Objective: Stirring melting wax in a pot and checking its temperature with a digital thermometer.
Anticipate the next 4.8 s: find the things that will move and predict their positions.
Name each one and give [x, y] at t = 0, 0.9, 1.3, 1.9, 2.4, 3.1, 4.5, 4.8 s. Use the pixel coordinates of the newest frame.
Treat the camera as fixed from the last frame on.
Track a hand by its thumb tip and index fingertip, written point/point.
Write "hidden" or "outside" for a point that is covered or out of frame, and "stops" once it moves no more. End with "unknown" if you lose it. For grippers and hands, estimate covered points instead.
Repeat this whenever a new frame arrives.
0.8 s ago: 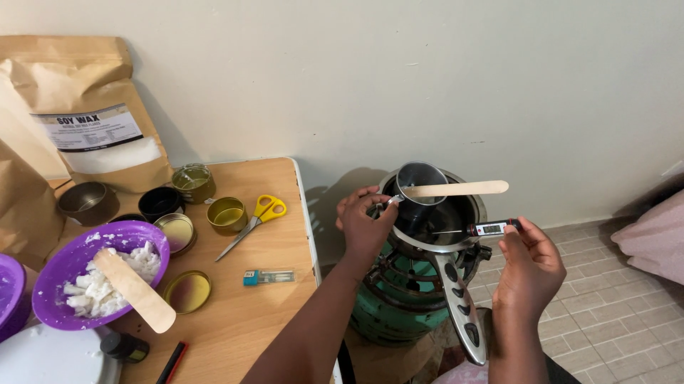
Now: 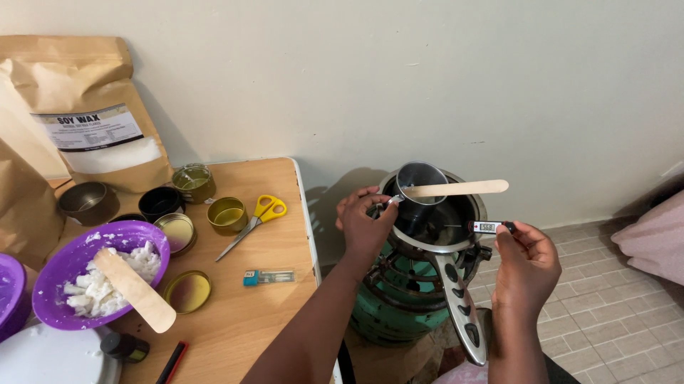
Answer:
digital probe thermometer: [483, 227] [507, 231] [529, 240] [532, 242] [285, 273] [239, 300] stops
right hand: [501, 228]/[514, 224] [542, 234]/[558, 234] [571, 252]/[592, 253] [589, 260]/[608, 261] [304, 253]/[308, 235] [548, 200]/[555, 195] [481, 191]/[475, 191] [470, 193]/[466, 193]

